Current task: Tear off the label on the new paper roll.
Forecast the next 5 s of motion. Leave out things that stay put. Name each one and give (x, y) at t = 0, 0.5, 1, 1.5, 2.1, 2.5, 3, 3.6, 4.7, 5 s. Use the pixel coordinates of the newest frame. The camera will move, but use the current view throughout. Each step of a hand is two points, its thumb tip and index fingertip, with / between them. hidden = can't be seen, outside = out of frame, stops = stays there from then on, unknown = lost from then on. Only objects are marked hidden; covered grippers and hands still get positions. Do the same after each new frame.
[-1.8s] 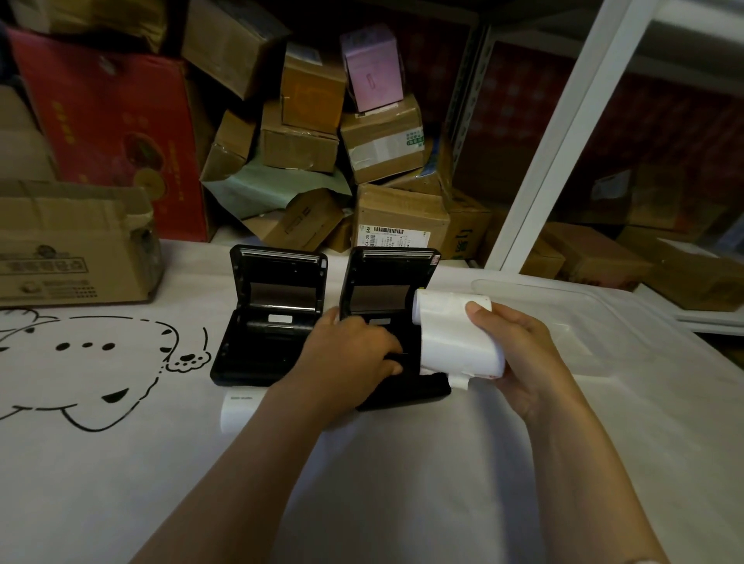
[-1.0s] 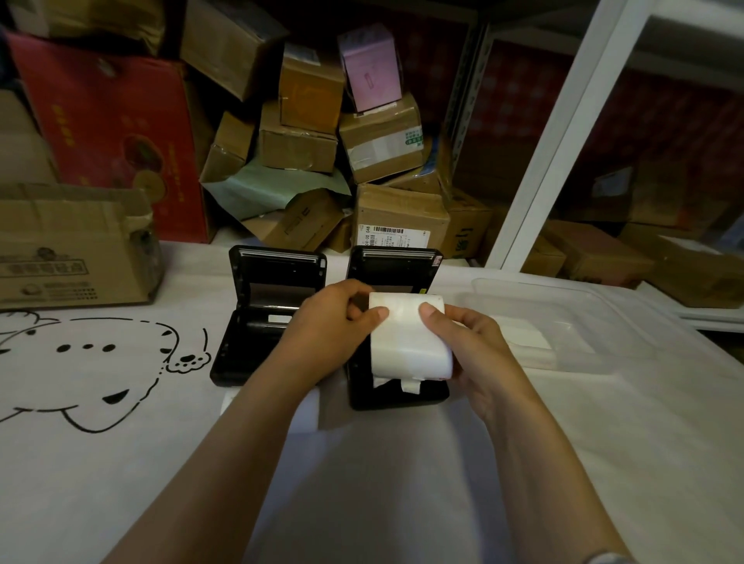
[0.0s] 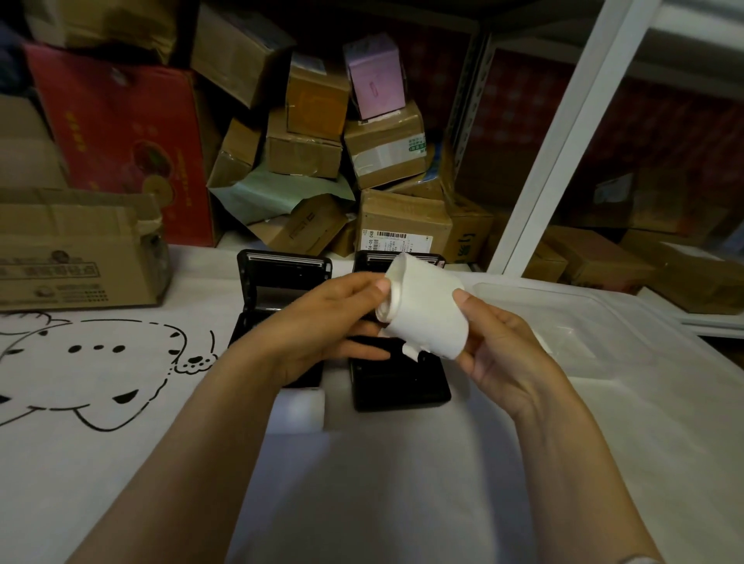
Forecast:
white paper roll: (424, 306) (409, 323) (403, 311) (418, 330) (401, 348) (398, 355) (395, 361) (389, 363) (399, 361) (401, 363)
black portable printer: (398, 355) (398, 355) (398, 355) (398, 355) (398, 355) (398, 355) (405, 337) (404, 337) (401, 331) (400, 331)
left hand: (388, 281)/(404, 281) (380, 294)/(400, 274) (388, 290)/(399, 271) (399, 309)/(403, 276) (383, 327)/(369, 312) (381, 347)/(368, 318) (381, 349)/(368, 317) (363, 333)/(370, 318) (388, 372)/(403, 349) (397, 398)/(404, 352)
right hand: (449, 295)/(440, 299) (429, 318)/(421, 291) (429, 310)/(427, 278) (426, 301)/(421, 289) (415, 314)/(424, 311) (409, 320)/(425, 306) (408, 331)/(416, 309) (412, 337)/(411, 322) (396, 377)/(405, 325) (393, 383)/(404, 322)

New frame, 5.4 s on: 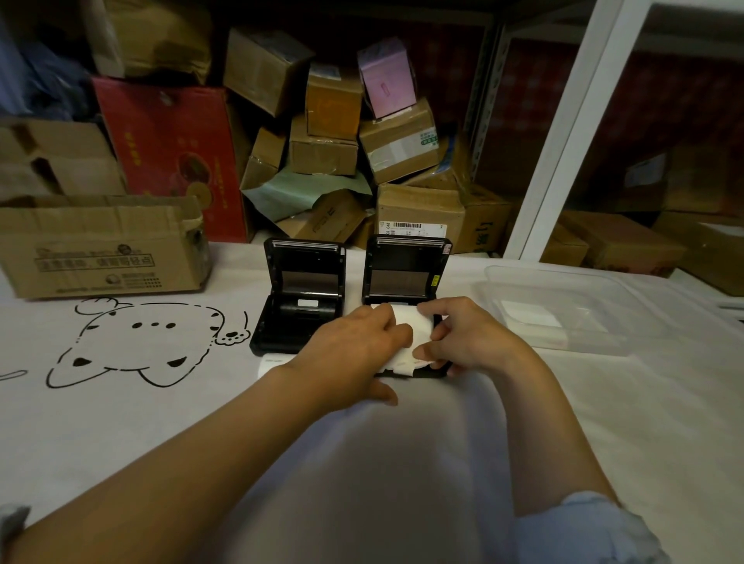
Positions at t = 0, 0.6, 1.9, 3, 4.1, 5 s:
white paper roll: (273, 365) (273, 365) (273, 365) (312, 381) (299, 286) (318, 292)
black portable printer: (407, 305) (406, 306) (405, 321) (390, 332) (379, 342) (379, 342)
left hand: (406, 391)/(415, 330) (404, 361)/(403, 356) (389, 381)/(393, 378) (333, 355)/(353, 332) (321, 290)/(326, 261) (331, 290)/(332, 276)
right hand: (415, 352)/(418, 305) (423, 315)/(412, 301) (433, 288)/(433, 271) (398, 319)/(405, 283) (332, 292)/(330, 256) (347, 286)/(340, 253)

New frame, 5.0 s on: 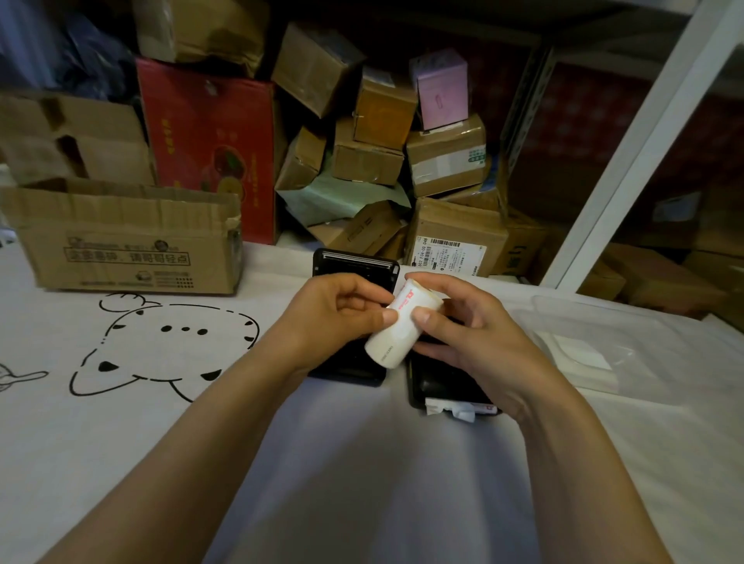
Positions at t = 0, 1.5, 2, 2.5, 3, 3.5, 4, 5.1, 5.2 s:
white paper roll: (403, 324) (398, 284) (406, 267) (411, 286) (421, 283) (423, 278) (417, 278) (400, 264) (398, 263)
left hand: (393, 315)/(395, 299) (399, 269)/(419, 276) (400, 278)/(400, 237) (401, 286)/(400, 269) (402, 266)/(401, 270) (411, 257)/(408, 262) (409, 260)/(400, 243) (401, 275)/(408, 229) (403, 268)/(408, 228)
right hand: (412, 313)/(404, 275) (385, 330)/(416, 234) (411, 303)/(411, 234) (409, 312)/(405, 247) (420, 303)/(413, 240) (423, 294)/(410, 245) (421, 284)/(407, 238) (416, 264)/(420, 237) (416, 260)/(419, 239)

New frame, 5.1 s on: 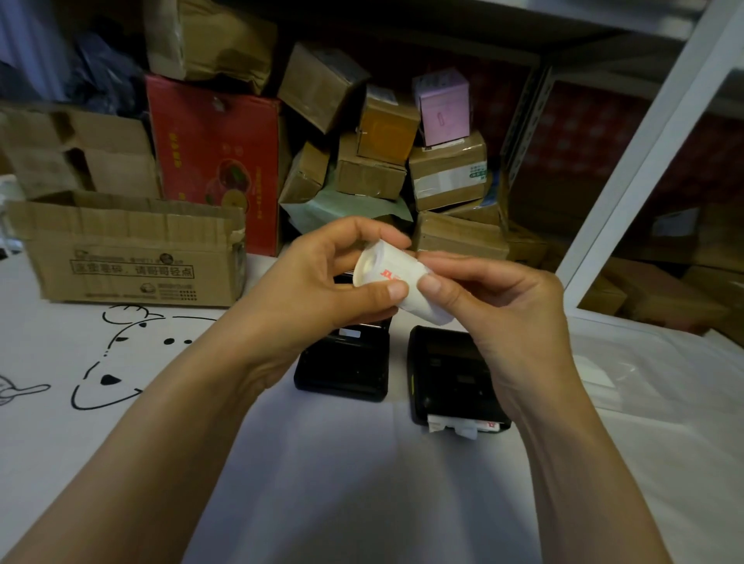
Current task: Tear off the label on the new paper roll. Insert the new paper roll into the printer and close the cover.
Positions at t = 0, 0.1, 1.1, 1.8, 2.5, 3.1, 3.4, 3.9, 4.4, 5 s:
white paper roll: (405, 283) (403, 281) (422, 292) (413, 314) (350, 367) (340, 366) (342, 350) (358, 358) (351, 356) (347, 359)
black portable printer: (346, 344) (346, 344) (346, 344) (346, 344) (346, 344) (346, 344) (346, 344) (346, 344) (346, 344) (325, 330)
left hand: (407, 295)/(413, 249) (408, 288)/(413, 247) (420, 301)/(434, 264) (408, 330)/(415, 285) (377, 345)/(371, 324) (332, 342)/(320, 325) (341, 320)/(331, 308) (330, 327)/(328, 300) (314, 326)/(315, 301) (335, 338)/(322, 300)
right hand: (421, 283)/(425, 257) (420, 278)/(424, 259) (445, 254)/(447, 246) (430, 293)/(452, 239) (361, 320)/(344, 323) (355, 348)/(358, 343) (357, 348)/(371, 316) (369, 347)/(376, 318) (364, 341)/(365, 313) (359, 339)/(360, 322)

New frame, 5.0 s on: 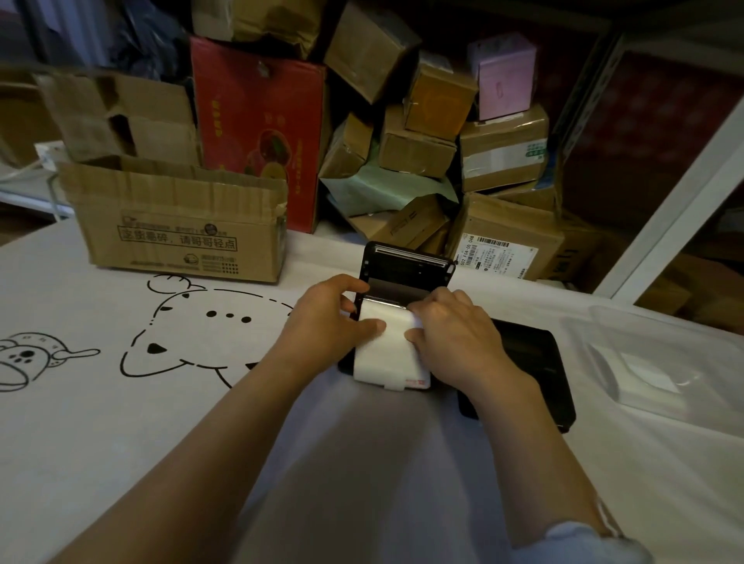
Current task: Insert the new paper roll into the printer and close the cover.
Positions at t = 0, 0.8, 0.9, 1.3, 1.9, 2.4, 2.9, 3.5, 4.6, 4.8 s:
left hand: (380, 321)/(367, 281) (369, 347)/(373, 316) (364, 346)/(374, 318) (381, 350)/(376, 319) (376, 311)/(376, 305) (381, 315)/(388, 290) (387, 313)/(396, 287) (376, 316)/(399, 289) (339, 296)/(364, 300) (345, 308)/(367, 308)

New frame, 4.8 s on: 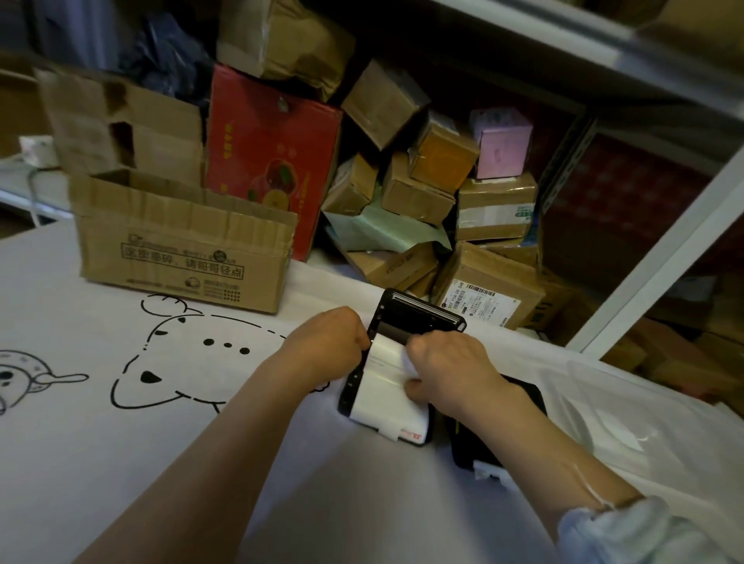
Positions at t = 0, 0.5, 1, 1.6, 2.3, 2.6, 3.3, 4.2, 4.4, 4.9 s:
white paper roll: (389, 385) (394, 380) (448, 353) (501, 355) (491, 366) (445, 360) (397, 366) (395, 379) (397, 382) (406, 384)
black portable printer: (400, 365) (401, 382) (401, 382) (401, 382) (401, 382) (401, 382) (401, 382) (406, 366) (407, 367) (414, 367)
left hand: (347, 347)/(366, 348) (365, 332)/(390, 332) (430, 320)/(460, 288) (499, 328)/(485, 304) (503, 313)/(476, 284) (439, 294)/(419, 330) (385, 338)/(373, 356) (376, 358)/(381, 336) (379, 356)/(387, 352) (373, 399)/(400, 375)
right hand: (409, 368)/(409, 343) (406, 365)/(418, 337) (448, 374)/(446, 335) (509, 371)/(544, 306) (525, 340)/(526, 304) (474, 352)/(484, 314) (424, 370)/(442, 344) (426, 383)/(428, 355) stops

